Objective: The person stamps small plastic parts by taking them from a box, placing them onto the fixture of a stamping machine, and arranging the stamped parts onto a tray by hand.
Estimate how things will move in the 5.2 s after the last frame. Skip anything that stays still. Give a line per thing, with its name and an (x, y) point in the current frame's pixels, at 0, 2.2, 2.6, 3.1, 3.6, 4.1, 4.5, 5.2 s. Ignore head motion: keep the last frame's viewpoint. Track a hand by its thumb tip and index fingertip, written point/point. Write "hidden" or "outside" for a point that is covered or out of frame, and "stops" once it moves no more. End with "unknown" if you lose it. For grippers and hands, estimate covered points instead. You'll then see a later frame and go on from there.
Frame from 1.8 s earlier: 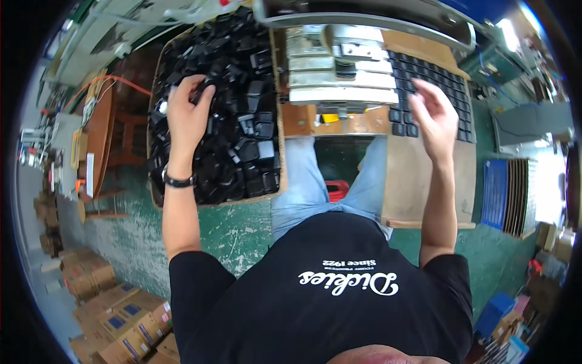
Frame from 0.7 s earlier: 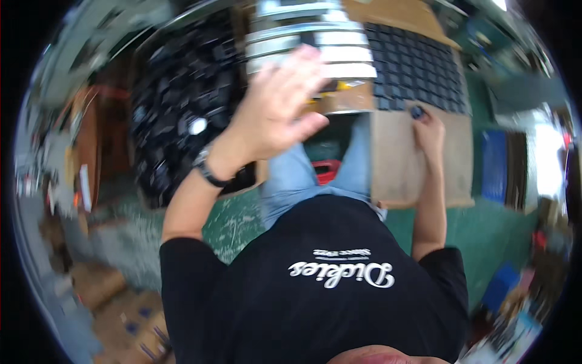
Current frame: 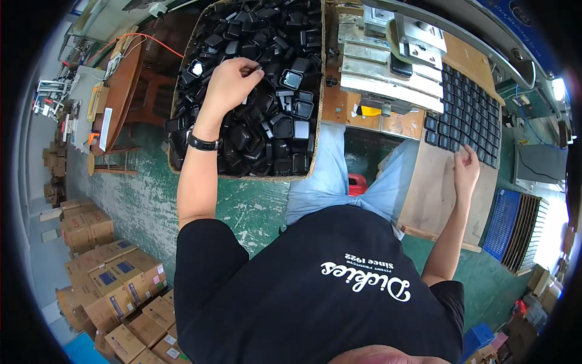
black square plastic part: (250, 70) (401, 67) (401, 67) (423, 58) (483, 166) (472, 162) stops
black square plastic part: hidden (262, 82) (254, 59) (368, 66) (385, 66) (401, 66) stops
black square plastic part: hidden hidden hidden hidden hidden hidden (269, 72) (340, 59)
left hand: (258, 77)/(254, 74) (275, 88)/(255, 73) (263, 69)/(258, 49) (365, 64)/(371, 53) (403, 94)/(409, 64) (307, 119)/(310, 105) (263, 80)/(271, 62) (334, 76)/(348, 43)
right hand: (458, 155)/(462, 147) (467, 165)/(471, 161) (457, 118)/(459, 103) (409, 76)/(418, 49) (473, 165)/(478, 162) (472, 168)/(476, 165) (477, 163)/(482, 158) (399, 77)/(399, 51)

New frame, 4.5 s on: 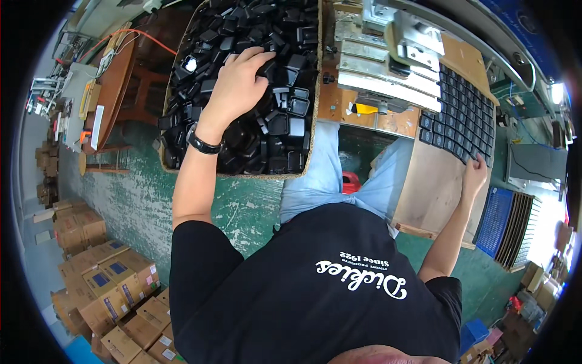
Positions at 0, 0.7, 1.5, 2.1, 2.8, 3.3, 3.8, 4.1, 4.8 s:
black square plastic part: (399, 66) (399, 62) (474, 168) stops
black square plastic part: (265, 68) (339, 56) (399, 63) (399, 63) (399, 63) (474, 123) (477, 171) stops
black square plastic part: hidden hidden hidden (262, 51) (291, 55) (397, 66) (402, 64) stops
left hand: (259, 77)/(267, 58) (332, 73)/(347, 41) (374, 141)/(391, 118) (267, 57)/(259, 47) (303, 69)/(292, 41) (401, 85)/(402, 48) (368, 124)/(386, 88) (280, 62)/(279, 38) (269, 40)/(264, 24)
right hand: (471, 162)/(476, 157) (396, 76)/(397, 50) (466, 175)/(470, 172) (474, 168)/(477, 161) (408, 78)/(406, 58) (461, 132)/(472, 116) (473, 175)/(475, 175) (479, 178)/(483, 177) (462, 125)/(465, 110)

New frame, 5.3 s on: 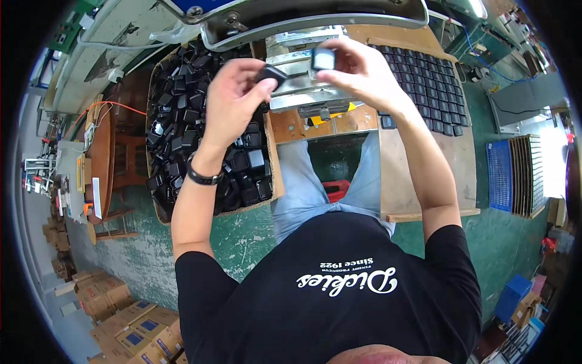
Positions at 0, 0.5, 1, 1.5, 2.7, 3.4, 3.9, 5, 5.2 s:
black square plastic part: (323, 59) (471, 128) (473, 138) (466, 132) stops
black square plastic part: (270, 76) (299, 71) (326, 68) (326, 68) (407, 137) (395, 137) (390, 135) stops
black square plastic part: hidden hidden hidden (207, 101) (322, 68) (320, 70) (320, 70) (414, 138) (412, 141)
black square plastic part: hidden hidden hidden hidden hidden hidden (198, 119) (318, 68) (318, 68)
left hand: (271, 87)/(268, 67) (329, 90)/(328, 58) (261, 119)/(260, 93) (206, 106)/(202, 106) (319, 72)/(317, 55) (232, 124)/(231, 110) (203, 119)/(201, 112) (326, 132)/(332, 94) (297, 144)/(305, 119)
right hand: (328, 73)/(325, 49) (463, 132)/(469, 128) (467, 140)/(471, 140) (465, 128)/(466, 121) (394, 143)/(404, 136) (389, 141)/(408, 141) (393, 122)/(400, 115) (411, 147)/(415, 138) (418, 149)/(418, 140)

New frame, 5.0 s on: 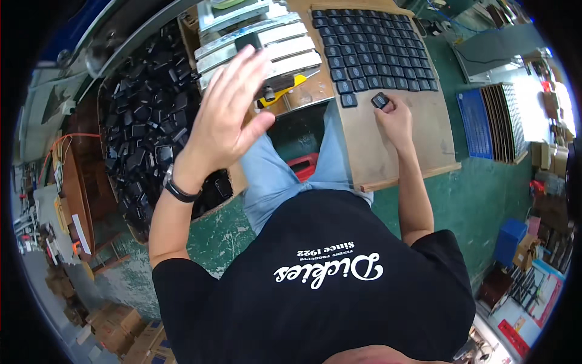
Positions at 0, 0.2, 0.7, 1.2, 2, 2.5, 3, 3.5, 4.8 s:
black square plastic part: (247, 43) (247, 43) (247, 43) (247, 43) (372, 66) (382, 85) (366, 81) (362, 96) (227, 52)
black square plastic part: hidden hidden (153, 120) (143, 111) (258, 49) (257, 48) (257, 48) (257, 48) (277, 27)
left hand: (274, 114)/(274, 70) (246, 133)/(248, 104) (154, 124)/(153, 118) (147, 125)/(140, 116) (280, 85)/(270, 37) (227, 149)/(201, 104) (207, 167)/(175, 137) (148, 122)/(135, 98) (238, 68)/(224, 45)
right hand: (378, 110)/(382, 99) (386, 111)/(385, 101) (381, 107)/(385, 97) (322, 52)/(316, 32) (360, 88)/(369, 56) (368, 101)/(378, 73) (356, 99)/(364, 67) (356, 112)/(363, 79) (281, 46)/(279, 15)

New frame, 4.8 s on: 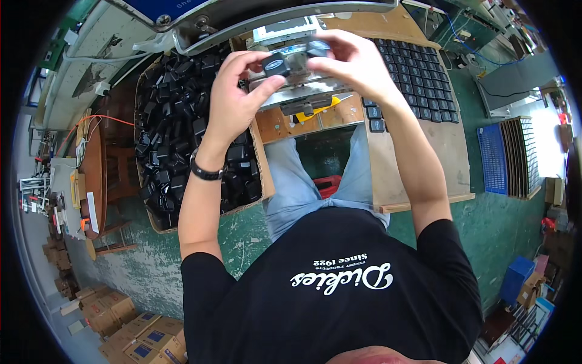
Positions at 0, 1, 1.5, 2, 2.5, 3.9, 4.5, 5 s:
black square plastic part: (316, 49) (419, 125) hidden hidden hidden hidden hidden hidden
left hand: (280, 82)/(269, 59) (170, 223)/(163, 220) (294, 247)/(296, 248) (300, 244)/(313, 244) (299, 243)/(307, 242) (360, 213)/(358, 216) (342, 203)/(348, 205) (257, 240)/(261, 238)
right hand: (319, 68)/(319, 39) (422, 134)/(426, 124) (429, 115)/(433, 111) (440, 122)/(440, 118) (331, 193)/(319, 190) (328, 215)/(333, 191) (309, 217)/(311, 204) (309, 215)/(304, 208)

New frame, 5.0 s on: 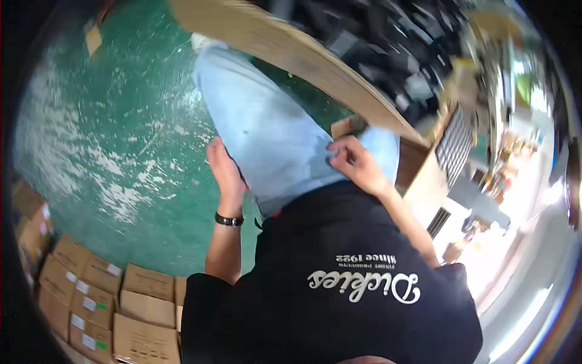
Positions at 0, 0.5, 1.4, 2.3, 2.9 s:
black square plastic part: hidden hidden (488, 94) (430, 164) (430, 166)
black square plastic part: hidden (396, 166) (514, 118) (509, 115) (509, 115)
left hand: (226, 140)/(230, 140) (361, 160)/(370, 137) (498, 100)/(500, 90) (479, 128)/(498, 113) (443, 4)/outside
right hand: (334, 161)/(333, 150) (343, 177)/(343, 164) (485, 104)/(491, 89) (427, 174)/(430, 168) (428, 173)/(433, 171)

